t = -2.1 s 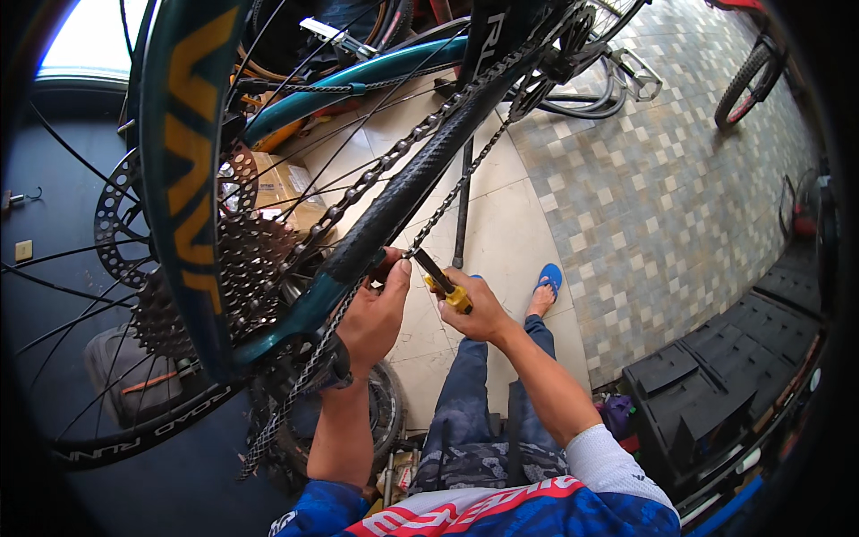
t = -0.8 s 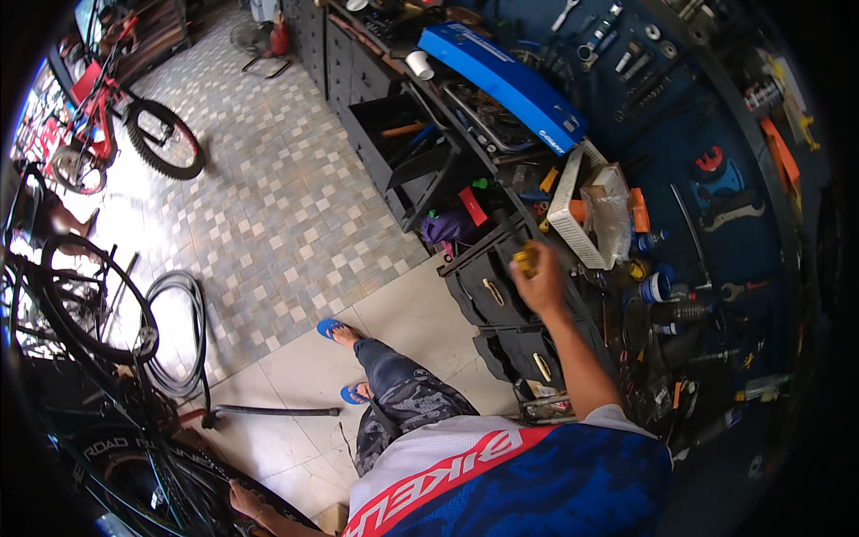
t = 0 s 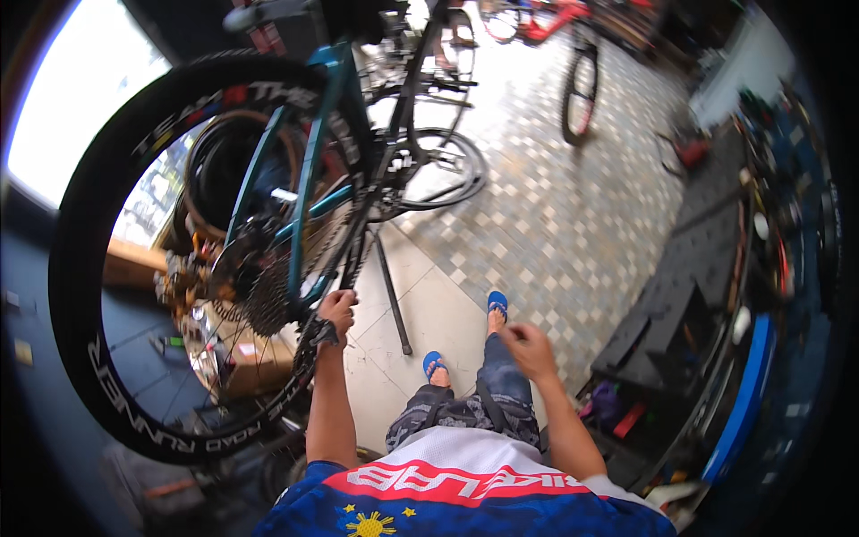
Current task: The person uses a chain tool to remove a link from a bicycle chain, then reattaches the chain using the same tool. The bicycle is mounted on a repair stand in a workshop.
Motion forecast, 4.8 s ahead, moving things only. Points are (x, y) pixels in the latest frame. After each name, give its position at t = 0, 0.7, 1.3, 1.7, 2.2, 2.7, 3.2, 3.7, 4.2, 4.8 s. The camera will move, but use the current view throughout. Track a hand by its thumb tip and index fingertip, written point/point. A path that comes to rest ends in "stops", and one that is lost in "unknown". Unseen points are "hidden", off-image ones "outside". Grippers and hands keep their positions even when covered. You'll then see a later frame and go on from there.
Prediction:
bicycle chain: (352, 275) (365, 301) (363, 288) (365, 293) (365, 292) (364, 342) (371, 303) (376, 298) (372, 303) (369, 316)
left hand: (351, 291)/(355, 297) (362, 304)/(360, 302) (363, 306)/(356, 305) (363, 304)/(353, 300) (363, 291)/(358, 290) (373, 326)/(363, 317) (379, 323)/(374, 317) (384, 321)/(378, 315) (390, 320)/(380, 313) (372, 301)/(359, 295)
right hand: (507, 338)/(510, 335) (359, 281)/(363, 298) (366, 291)/(363, 292) (365, 285)/(369, 289) (367, 281)/(370, 288) (371, 290)/(365, 292) (386, 293)/(365, 300) (402, 279)/(388, 287) (394, 277)/(386, 281) (367, 279)/(357, 282)

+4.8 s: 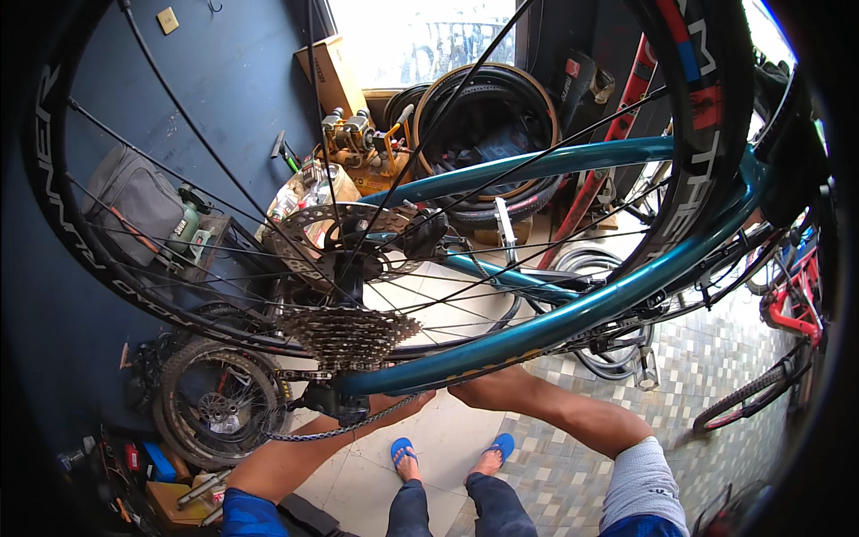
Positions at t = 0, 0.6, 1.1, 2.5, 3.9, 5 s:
bicycle chain: (409, 399) (418, 384) (418, 387) (438, 392) (408, 403) (404, 405)
left hand: (431, 389)/(430, 369) (432, 377)/(426, 371) (425, 384)/(423, 381) (419, 417)/(420, 411) (418, 390)/(423, 371) (418, 388)/(426, 378)
right hand: (452, 379)/(442, 371) (448, 383)/(441, 369) (449, 385)/(441, 376) (484, 415)/(471, 410) (455, 391)/(445, 376) (458, 379)/(447, 370)

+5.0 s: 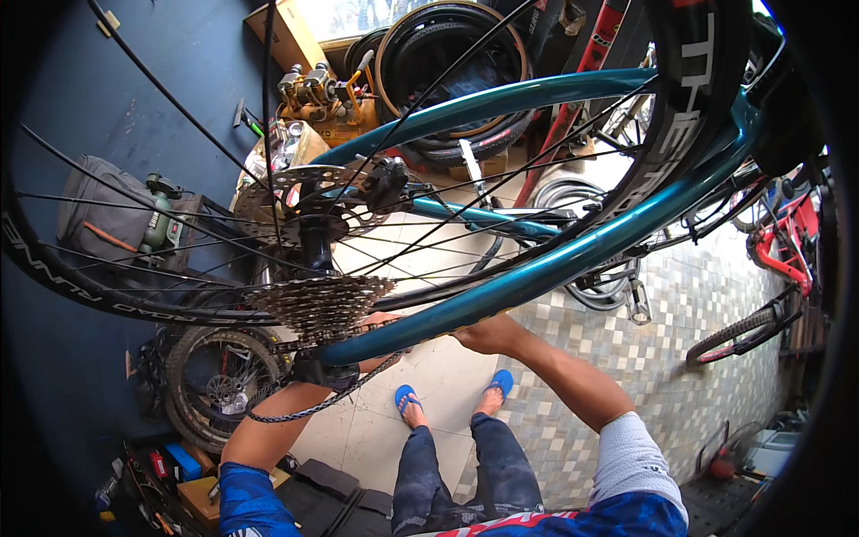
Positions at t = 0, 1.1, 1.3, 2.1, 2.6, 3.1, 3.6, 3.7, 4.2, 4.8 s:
bicycle chain: (396, 357) (391, 323) (393, 322) (412, 321) (418, 320) (430, 327) (427, 327) (426, 328) (424, 330) (424, 320)
left hand: (408, 338)/(415, 326) (405, 349)/(408, 339) (405, 343)/(407, 333) (406, 356)/(407, 330) (410, 356)/(411, 341) (411, 358)/(405, 345) (415, 356)/(409, 342) (415, 355)/(409, 342) (414, 354)/(408, 339) (414, 348)/(408, 331)
right hand: (445, 326)/(433, 318) (444, 331)/(437, 320) (447, 328)/(441, 319) (450, 339)/(434, 323) (448, 338)/(432, 326) (463, 343)/(451, 341) (483, 332)/(471, 328) (482, 332)/(469, 328) (467, 336)/(454, 330) (451, 330)/(444, 325)

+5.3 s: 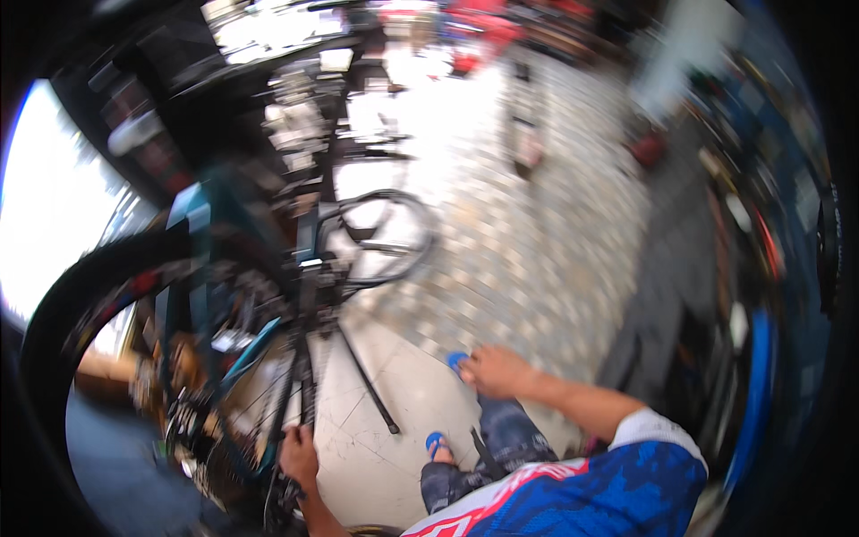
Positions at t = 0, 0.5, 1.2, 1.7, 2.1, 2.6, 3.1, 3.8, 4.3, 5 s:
silver chain breaker tool: hidden hidden hidden outside (655, 513) (414, 465) (345, 437) stops
bicycle chain: (310, 416) hidden hidden hidden (307, 436) (307, 436) (296, 428) (294, 420) (297, 424) (297, 426)
left hand: (305, 427)/(301, 434) (382, 414)/(363, 388) (592, 520)/(606, 507) (573, 530)/(576, 516) outside/(655, 519) (407, 484)/(406, 470) (340, 444)/(343, 438) (337, 432)/(333, 436) (332, 435)/(328, 435) (335, 434)/(322, 422)
right hand: (470, 382)/(463, 364) (597, 507)/(603, 499) outside outside (650, 518)/(656, 512) (444, 458)/(438, 443) (353, 424)/(355, 427) (370, 449)/(353, 440) (353, 437)/(341, 426) (348, 440)/(336, 417)

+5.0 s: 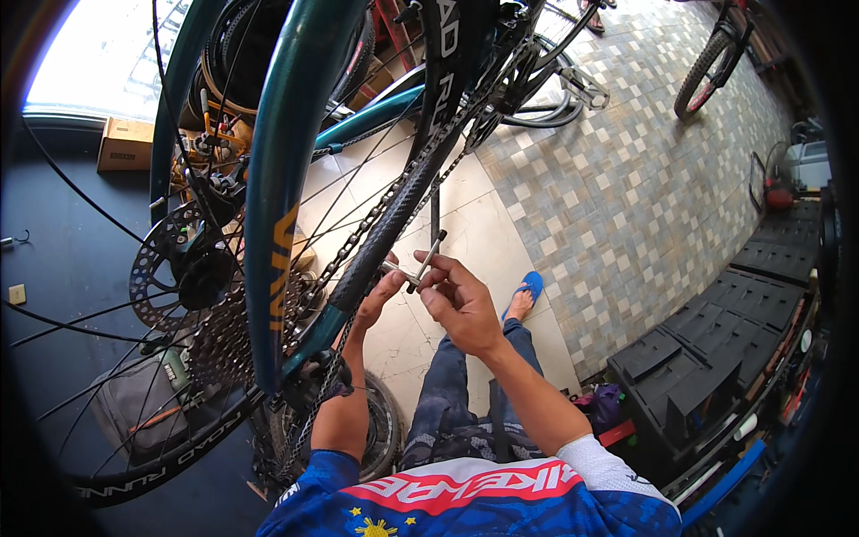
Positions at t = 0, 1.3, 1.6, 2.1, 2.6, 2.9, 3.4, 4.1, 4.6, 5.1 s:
bicycle chain: (383, 267) (378, 280) (367, 307) (370, 311) (370, 318) (372, 320) (378, 322) (365, 324) (361, 331) (363, 321)
left hand: (402, 276)/(389, 251) (371, 272)/(374, 249) (378, 270)/(380, 249) (379, 274)/(382, 253) (392, 271)/(389, 249) (387, 274)/(389, 256) (393, 278)/(396, 255) (388, 277)/(390, 257) (383, 274)/(393, 251) (395, 273)/(400, 262)
right hand: (423, 295)/(420, 257) (418, 300)/(411, 284) (414, 299)/(407, 288) (423, 309)/(418, 286) (432, 309)/(429, 295) (410, 248)/(422, 256) (397, 250)/(407, 253) (394, 262)/(403, 253) (427, 252)/(417, 283) (416, 317)/(417, 301)

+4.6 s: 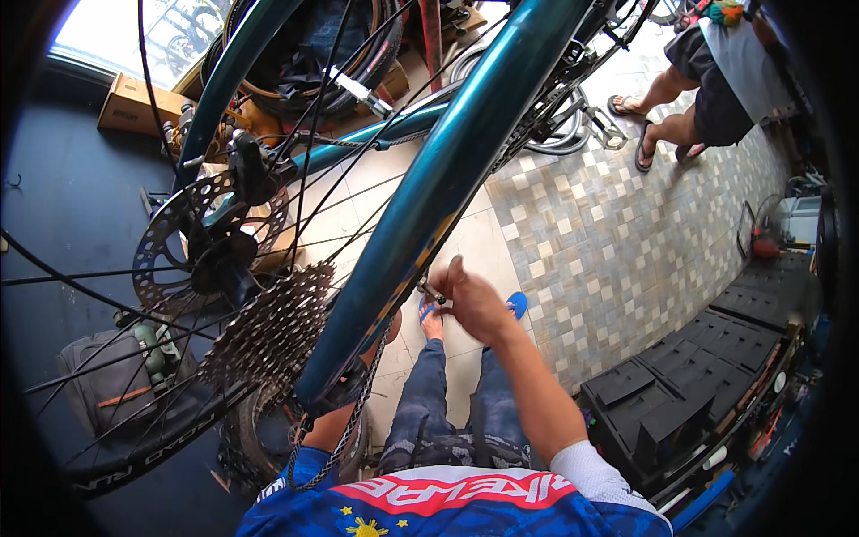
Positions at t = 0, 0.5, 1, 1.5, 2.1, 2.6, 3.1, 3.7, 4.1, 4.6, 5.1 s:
left hand: (390, 278)/(402, 256) (402, 279)/(408, 268) (406, 282)/(414, 268) (398, 283)/(411, 269) (403, 288)/(413, 260) (405, 290)/(412, 266) (387, 278)/(409, 260) (404, 283)/(416, 270) (398, 282)/(412, 269) (395, 280)/(406, 263) (391, 284)/(403, 269)
right hand: (442, 262)/(424, 291) (427, 326)/(431, 310) (438, 300)/(437, 296) (482, 316)/(487, 298) (424, 276)/(434, 263) (416, 276)/(429, 258) (453, 296)/(446, 268) (456, 323)/(448, 288) (452, 338)/(436, 313) (451, 308)/(444, 298) (445, 317)/(448, 305)

